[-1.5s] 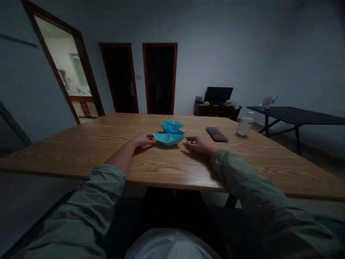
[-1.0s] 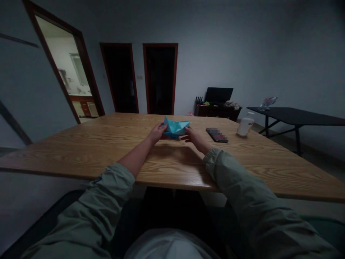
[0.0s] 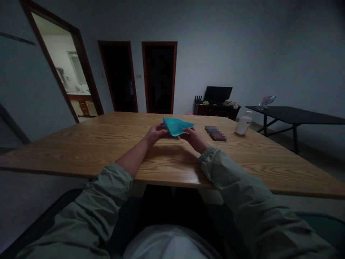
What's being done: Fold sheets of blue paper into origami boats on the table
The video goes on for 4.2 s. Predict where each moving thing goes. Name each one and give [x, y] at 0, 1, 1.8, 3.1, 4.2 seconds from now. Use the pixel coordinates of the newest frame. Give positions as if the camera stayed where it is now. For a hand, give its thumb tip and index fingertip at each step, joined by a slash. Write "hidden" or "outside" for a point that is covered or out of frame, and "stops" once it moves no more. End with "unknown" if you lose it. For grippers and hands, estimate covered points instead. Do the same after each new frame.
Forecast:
left hand: [169, 131]/[169, 124] [172, 132]/[170, 130] [173, 130]/[170, 129] [171, 132]/[171, 122] [176, 130]/[172, 122]
right hand: [183, 130]/[184, 128] [181, 130]/[180, 132] [178, 131]/[180, 130] [180, 130]/[177, 122] [176, 131]/[178, 122]

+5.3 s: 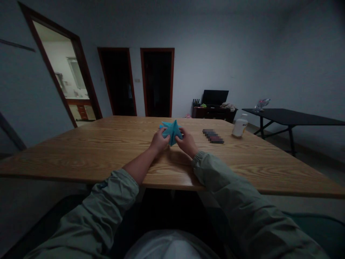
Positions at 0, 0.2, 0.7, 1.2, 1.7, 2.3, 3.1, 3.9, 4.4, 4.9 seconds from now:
light blue origami paper boat: [174, 133] [172, 133] [172, 146] [173, 146] [172, 144] [170, 128] [171, 134] [169, 149] [167, 152] [170, 150]
left hand: [171, 136]/[170, 131] [165, 134]/[167, 128] [163, 150]/[164, 149] [162, 150]/[164, 148] [163, 142]/[165, 140] [161, 129]/[159, 129] [160, 127]/[157, 131] [151, 140]/[146, 137] [168, 147]/[166, 141] [167, 138]/[167, 132]
right hand: [176, 136]/[175, 130] [179, 136]/[178, 128] [183, 149]/[181, 147] [184, 150]/[183, 146] [185, 142]/[184, 140] [179, 132]/[178, 128] [183, 128]/[185, 129] [188, 146]/[194, 148] [171, 145]/[174, 141] [178, 144]/[184, 139]

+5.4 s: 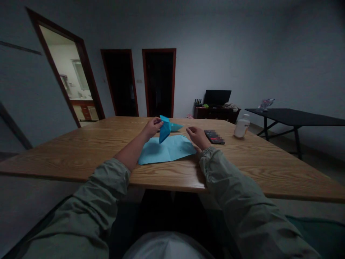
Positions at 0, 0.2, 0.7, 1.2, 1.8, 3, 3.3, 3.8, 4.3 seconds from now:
darker blue origami paper boat: [164, 129] [163, 131] [172, 124] [167, 124] [166, 123] [165, 128] [169, 126] stops
left hand: [163, 123]/[162, 122] [163, 132]/[164, 130] [163, 123]/[158, 119] [166, 126]/[165, 126] [165, 128]/[163, 123] [163, 128]/[164, 126] [169, 134]/[168, 128] [166, 130]/[164, 129] [161, 125]/[165, 127]
right hand: [186, 129]/[185, 130] [183, 125]/[180, 128] [183, 123]/[183, 124] [177, 124]/[176, 125] [175, 128]/[175, 126] [175, 129]/[174, 126] [180, 125]/[180, 126] [174, 130]/[173, 129] [176, 130]/[176, 130]

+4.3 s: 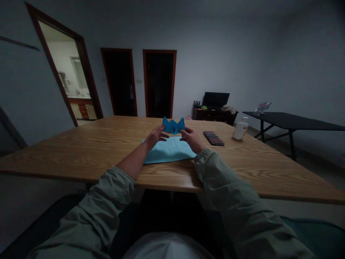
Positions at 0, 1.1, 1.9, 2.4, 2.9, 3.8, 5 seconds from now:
left hand: [165, 126]/[168, 127] [169, 130]/[167, 129] [172, 133]/[170, 129] [173, 137]/[173, 130] [170, 136]/[171, 133] [172, 131]/[172, 128] [169, 134]/[168, 131]
right hand: [179, 130]/[179, 131] [178, 131]/[179, 130] [176, 132]/[176, 135] [174, 133]/[177, 128] [171, 137]/[175, 122] [172, 137]/[170, 133] [178, 133]/[181, 136]

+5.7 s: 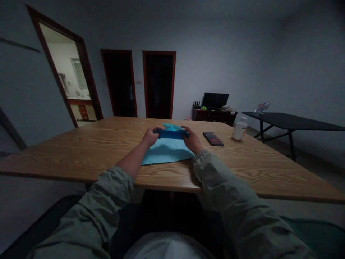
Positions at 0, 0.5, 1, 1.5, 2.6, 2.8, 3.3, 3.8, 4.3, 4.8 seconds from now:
darker blue origami paper boat: [172, 134] [171, 142] [171, 143] [172, 140] [166, 131] [168, 130] [172, 134] [171, 128] [168, 151] [166, 152]
left hand: [161, 133]/[164, 130] [166, 148]/[166, 147] [166, 150]/[167, 146] [164, 141]/[168, 138] [161, 125]/[161, 127] [166, 127]/[166, 128] [172, 130]/[170, 130] [152, 121]/[151, 124] [147, 140]/[142, 138] [162, 144]/[157, 140]
right hand: [184, 135]/[181, 127] [176, 148]/[178, 148] [177, 150]/[176, 143] [180, 141]/[179, 139] [175, 130]/[175, 128] [172, 132]/[174, 126] [175, 131]/[178, 129] [199, 121]/[200, 122] [186, 138]/[188, 136] [169, 144]/[173, 139]

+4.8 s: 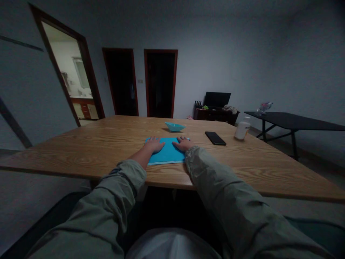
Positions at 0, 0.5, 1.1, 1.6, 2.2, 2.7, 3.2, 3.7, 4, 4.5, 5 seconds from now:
light blue origami paper boat: [175, 127] [175, 127] [182, 118] [171, 118] [172, 121] [172, 121] [177, 120] [186, 121] [183, 125] [176, 126] [173, 129]
left hand: [165, 142]/[160, 137] [167, 136]/[163, 129] [177, 118]/[178, 120] [163, 117]/[165, 120] [168, 125]/[169, 122] [173, 126]/[173, 121] [178, 127]/[175, 115] unknown
right hand: [172, 142]/[177, 137] [179, 139]/[188, 135] [191, 129]/[195, 122] [173, 126]/[172, 120] [173, 130]/[182, 118] [173, 130]/[180, 119] [179, 128]/[176, 127] [183, 123]/[178, 122] [183, 124]/[180, 124] [187, 123]/[185, 125] [179, 128]/[178, 128]

